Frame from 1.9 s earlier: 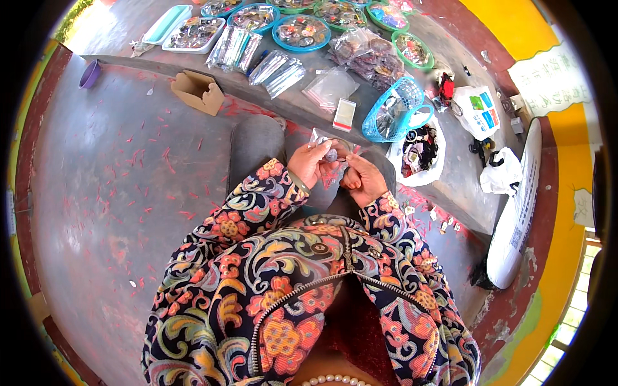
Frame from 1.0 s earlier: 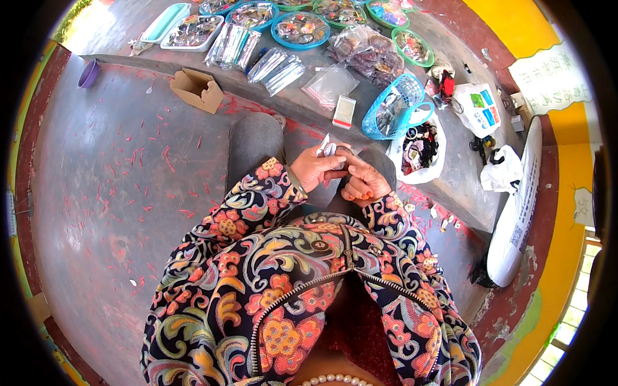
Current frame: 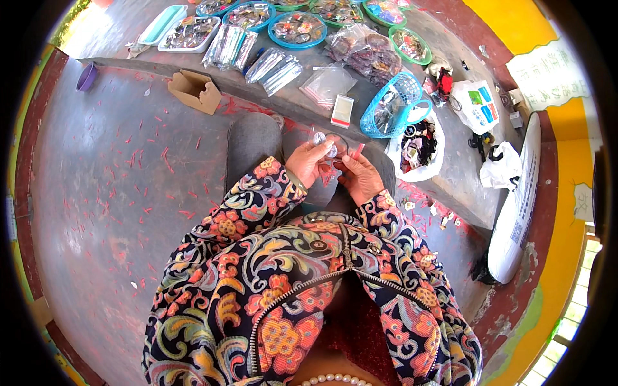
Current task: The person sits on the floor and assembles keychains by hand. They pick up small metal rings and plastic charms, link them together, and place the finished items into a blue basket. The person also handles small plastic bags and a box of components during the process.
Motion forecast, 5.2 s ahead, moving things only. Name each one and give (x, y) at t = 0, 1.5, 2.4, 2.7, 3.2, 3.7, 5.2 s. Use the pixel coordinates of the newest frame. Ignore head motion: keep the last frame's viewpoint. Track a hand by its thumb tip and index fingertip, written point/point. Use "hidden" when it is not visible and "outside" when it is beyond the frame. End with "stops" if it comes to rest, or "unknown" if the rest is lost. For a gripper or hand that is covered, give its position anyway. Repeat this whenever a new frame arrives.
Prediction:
black hair tie with lavender charm: (331, 148) (342, 168) (339, 170) (338, 170) (336, 171) (332, 168) hidden
small clear plastic bag: (331, 154) (342, 168) (339, 170) (338, 170) (337, 171) (333, 167) hidden
left hand: (328, 141)/(337, 139) (332, 152)/(340, 153) (333, 154)/(339, 154) (333, 156)/(339, 154) (331, 153)/(338, 153) (331, 151)/(337, 153) (336, 168)/(340, 166)
right hand: (349, 157)/(348, 153) (357, 156)/(354, 155) (355, 158)/(352, 157) (355, 157)/(351, 156) (357, 155)/(353, 159) (363, 153)/(360, 153) (346, 164)/(346, 161)

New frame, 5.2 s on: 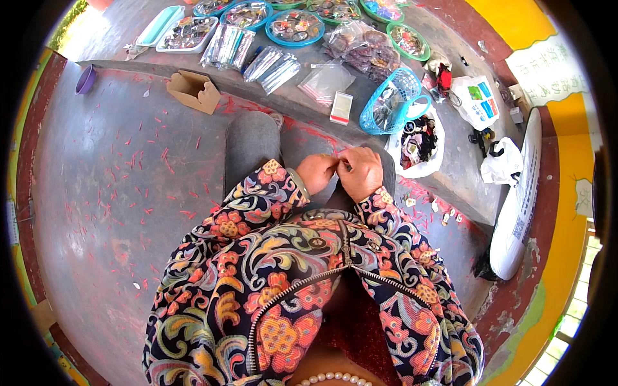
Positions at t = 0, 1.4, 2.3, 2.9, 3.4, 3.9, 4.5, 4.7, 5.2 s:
black hair tie with lavender charm: hidden hidden (331, 174) (330, 176) (341, 180) (358, 162) (356, 171) (351, 173) (352, 178)
small clear plastic bag: hidden hidden (332, 173) (330, 176) (341, 180) (358, 165) (356, 172) (351, 175) (351, 181)
thin red adhesive backing strip: hidden (339, 156) (431, 187) (476, 205) hidden hidden hidden hidden hidden
left hand: (335, 166)/(340, 163) (337, 162)/(339, 161) (326, 151)/(334, 156) (311, 148)/(324, 153) (319, 148)/(334, 154) (342, 136)/(357, 138) (349, 158)/(354, 154) stops
right hand: (345, 162)/(345, 159) (346, 160)/(347, 156) (442, 215)/(438, 213) (482, 215)/(473, 208) (458, 217)/(452, 216) (378, 158)/(373, 142) (373, 156)/(371, 154) (369, 158)/(367, 155) (367, 162)/(362, 155)

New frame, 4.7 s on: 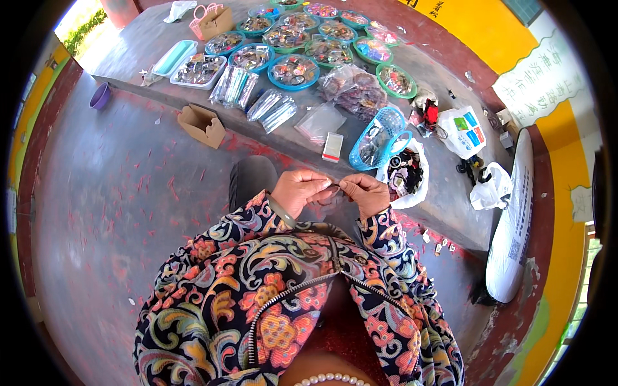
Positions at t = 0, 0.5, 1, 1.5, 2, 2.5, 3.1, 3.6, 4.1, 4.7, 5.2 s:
black hair tie with lavender charm: (328, 197) (330, 201) (330, 204) (331, 201) (326, 199) (326, 199) (328, 200) (327, 202) (329, 202) (323, 178) (327, 184)
small clear plastic bag: (328, 198) (329, 203) (329, 205) (330, 203) (326, 200) (326, 200) (328, 201) (327, 202) (330, 201) (323, 177) (325, 184)
left hand: (322, 180)/(328, 179) (323, 181)/(331, 181) (321, 181)/(330, 179) (317, 178)/(328, 175) (324, 182)/(329, 184) (324, 182)/(329, 183) (323, 183)/(329, 184) (326, 187)/(328, 189) (319, 183)/(323, 186) (301, 168)/(309, 168) (310, 175)/(316, 179)

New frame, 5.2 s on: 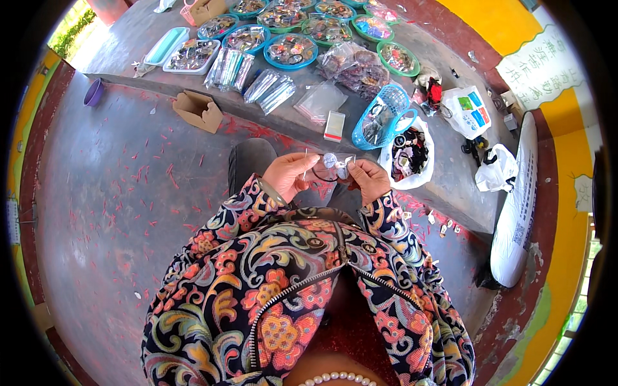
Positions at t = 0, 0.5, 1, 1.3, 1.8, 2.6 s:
left hand: (312, 158)/(318, 161) (315, 162)/(323, 164) (321, 176)/(323, 170) (325, 175)/(326, 172) (325, 175)/(326, 175) (322, 168)/(324, 166)
right hand: (352, 165)/(346, 169) (344, 169)/(342, 171) (337, 178)/(337, 176) (338, 174)/(337, 173) (342, 173)/(343, 175) (337, 174)/(335, 175)

